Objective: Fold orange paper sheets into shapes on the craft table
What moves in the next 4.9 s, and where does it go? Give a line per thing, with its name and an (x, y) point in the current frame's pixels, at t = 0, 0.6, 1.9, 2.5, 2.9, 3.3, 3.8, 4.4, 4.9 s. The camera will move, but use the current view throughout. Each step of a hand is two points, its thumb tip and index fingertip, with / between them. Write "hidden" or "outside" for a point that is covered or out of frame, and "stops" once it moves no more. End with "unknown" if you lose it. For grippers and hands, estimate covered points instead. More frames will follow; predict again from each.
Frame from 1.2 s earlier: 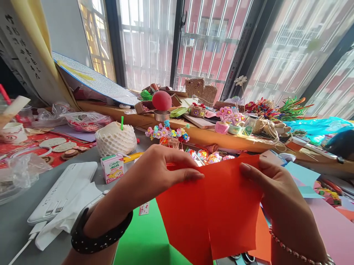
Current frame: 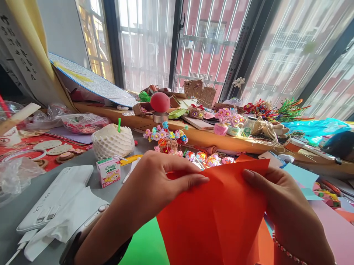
creased orange paper sheet: (215, 217) (232, 188) (233, 204) (233, 205) (230, 206) (217, 216) (218, 214) (209, 213) (176, 217)
left hand: (206, 178)/(205, 181) (211, 182)/(213, 182) (221, 184)/(217, 187) (222, 184)/(218, 187) (216, 183)/(217, 185) (207, 181)/(204, 180) (209, 185)/(200, 193) (201, 185)/(191, 193) (177, 189)/(161, 188)
right hand: (240, 171)/(237, 170) (226, 184)/(222, 169) (230, 186)/(223, 186) (232, 184)/(225, 188) (228, 182)/(225, 186) (247, 166)/(240, 156) (244, 165)/(242, 165) (235, 171)/(229, 169) (190, 188)/(198, 191)

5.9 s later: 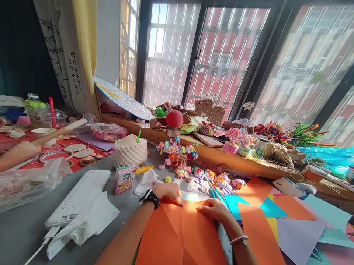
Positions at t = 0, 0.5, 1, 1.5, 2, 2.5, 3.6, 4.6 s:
creased orange paper sheet: (183, 236) (183, 233) (188, 233) (190, 236) (199, 239) (206, 236) (210, 231) (213, 233)
left hand: (184, 208)/(174, 202) (183, 207)/(177, 204) (186, 202)/(178, 199) (190, 201)/(182, 200) (199, 200)/(193, 204) (208, 206)/(200, 212) (211, 204)/(205, 211) (209, 211)/(205, 214)

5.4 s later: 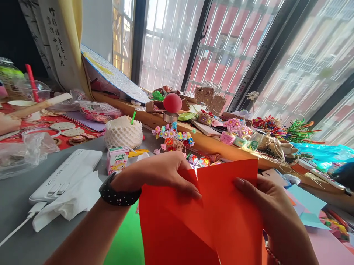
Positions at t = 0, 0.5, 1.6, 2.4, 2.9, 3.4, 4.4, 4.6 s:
creased orange paper sheet: (205, 217) (204, 215) (202, 223) (200, 217) (209, 171) (211, 185) (204, 173) (205, 173)
left hand: (202, 198)/(196, 200) (204, 199)/(195, 199) (203, 210)/(197, 212) (195, 200)/(190, 201) (189, 143)/(192, 142) (200, 149)/(198, 144) (195, 145)/(192, 151) (198, 146)/(195, 145)
right hand: (234, 178)/(227, 176) (233, 176)/(228, 178) (233, 186)/(224, 184) (232, 186)/(226, 184) (246, 167)/(247, 163) (250, 165)/(250, 166) (244, 161)/(240, 160) (243, 161)/(241, 160)

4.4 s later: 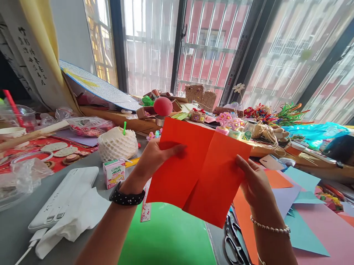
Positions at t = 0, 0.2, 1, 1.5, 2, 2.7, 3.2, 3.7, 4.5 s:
creased orange paper sheet: (199, 173) (200, 173) (204, 181) (206, 181) (187, 206) (247, 100) (161, 217) (164, 229) (169, 229)
small pink patterned ruler: (146, 202) (146, 202) (146, 202) (146, 202) (146, 202) (146, 202) hidden hidden (113, 203)
left hand: (186, 148)/(184, 153) (189, 148)/(188, 147) (193, 148)/(189, 151) (191, 150)/(189, 153) (173, 177)/(168, 179) (162, 164)/(158, 169) (171, 171)/(158, 178) (159, 177)/(157, 177) (154, 180)/(154, 173)
right hand: (236, 156)/(233, 154) (234, 156)/(233, 154) (237, 156)/(236, 156) (235, 156)/(232, 157) (206, 180)/(212, 187) (239, 170)/(234, 158) (190, 263)/(184, 229) outside/(164, 215) (183, 260)/(172, 221)

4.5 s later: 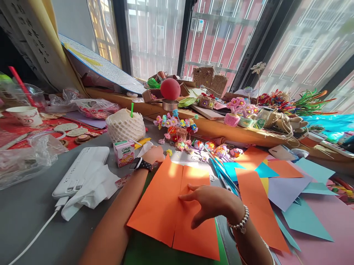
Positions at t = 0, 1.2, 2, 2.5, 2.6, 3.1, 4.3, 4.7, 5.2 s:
creased orange paper sheet: (177, 206) (177, 210) (177, 208) (177, 206) (178, 207) (180, 203) (178, 189) stops
small pink patterned ruler: (124, 180) (195, 183) (191, 189) (192, 188) (192, 192) (193, 194) (188, 187) (186, 187) (184, 191)
left hand: (162, 162)/(161, 156) (168, 171)/(169, 162) (174, 176)/(169, 165) (166, 170)/(161, 166) (167, 171)/(160, 167) (167, 165)/(163, 164) (171, 157)/(168, 151) (166, 165)/(162, 163) (165, 166)/(162, 164)
right hand: (190, 232)/(180, 199) (191, 194)/(192, 163) (191, 211)/(187, 180) (191, 215)/(187, 174) (191, 219)/(185, 179) (195, 222)/(186, 174) (185, 211)/(186, 172) (188, 210)/(188, 170) (182, 213)/(185, 175)

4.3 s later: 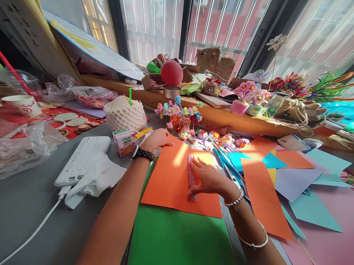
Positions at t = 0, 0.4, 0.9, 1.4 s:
left hand: (173, 146)/(170, 141) (168, 155)/(164, 152) (167, 156)/(164, 154) (167, 159)/(163, 157)

